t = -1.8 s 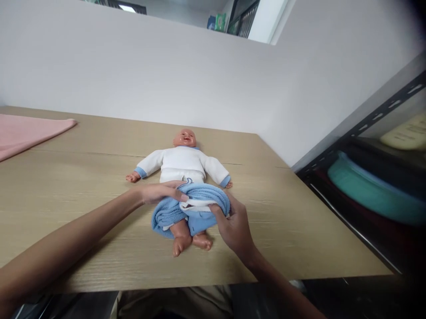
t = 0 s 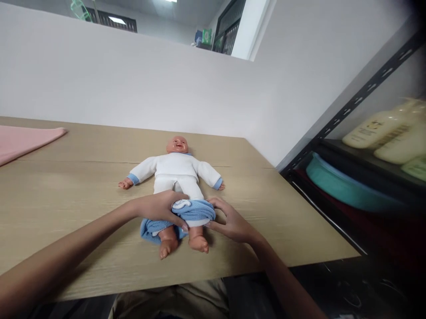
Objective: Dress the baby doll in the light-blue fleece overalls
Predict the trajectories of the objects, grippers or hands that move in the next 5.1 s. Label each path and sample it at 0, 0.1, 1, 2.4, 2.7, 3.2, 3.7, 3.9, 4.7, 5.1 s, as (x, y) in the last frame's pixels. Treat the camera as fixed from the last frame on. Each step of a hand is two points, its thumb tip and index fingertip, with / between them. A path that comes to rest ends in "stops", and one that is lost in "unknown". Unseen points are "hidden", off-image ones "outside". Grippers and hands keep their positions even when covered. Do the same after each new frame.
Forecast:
light-blue fleece overalls: (189, 214) (189, 215) (182, 210) (176, 195) (174, 192) (171, 194) (173, 198) (173, 199) (178, 193) (176, 184)
right hand: (203, 224)/(202, 211) (202, 223)/(203, 209) (201, 187)/(201, 188) (197, 177)/(193, 180) (195, 173)/(192, 174) (180, 172)/(179, 170) (191, 178)/(191, 185) (197, 173)/(194, 174) (161, 152)/(158, 150) (148, 168)/(143, 169)

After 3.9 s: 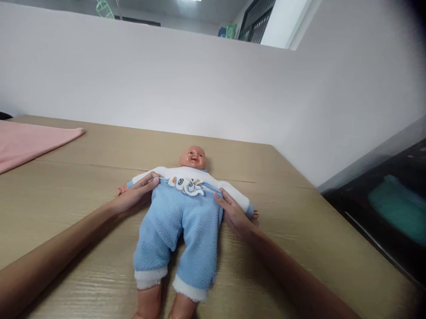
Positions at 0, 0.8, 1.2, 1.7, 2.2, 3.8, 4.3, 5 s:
light-blue fleece overalls: (181, 223) (187, 220) (186, 208) (179, 208) (175, 208) (181, 209) (180, 206) (184, 209)
baby doll: (186, 191) (186, 191) (190, 188) (185, 186) (182, 183) (186, 184) (185, 181) (188, 184)
left hand: (160, 180)/(159, 184) (163, 179)/(161, 180) (161, 180)/(163, 184) (146, 180)/(148, 180) (150, 166)/(151, 173) (168, 166)/(166, 170) unknown
right hand: (212, 192)/(208, 191) (171, 163)/(168, 160) (156, 179)/(150, 179) (170, 174)/(153, 175) (162, 170)/(169, 174) (176, 169)/(177, 164) (177, 168)/(179, 165) (188, 174)/(192, 172)

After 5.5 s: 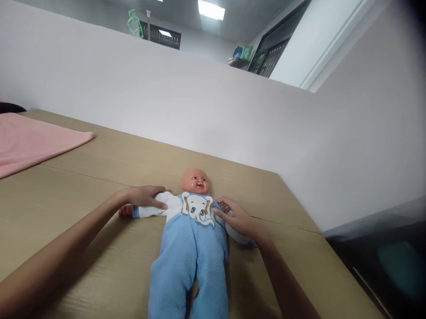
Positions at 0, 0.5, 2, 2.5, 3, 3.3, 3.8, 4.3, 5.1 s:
light-blue fleece overalls: (192, 244) (191, 259) (187, 262) (189, 262) (188, 266) (186, 268) (190, 270) (190, 269) (195, 268)
left hand: (165, 209)/(166, 199) (219, 215)/(219, 210) (217, 202)/(213, 202) (210, 203)/(213, 199) (207, 206)/(214, 204) (211, 207)/(215, 205) (185, 225)/(184, 216) (167, 224)/(163, 229) unknown
right hand: (214, 210)/(213, 208) (246, 247)/(249, 232) (224, 205)/(220, 212) unknown

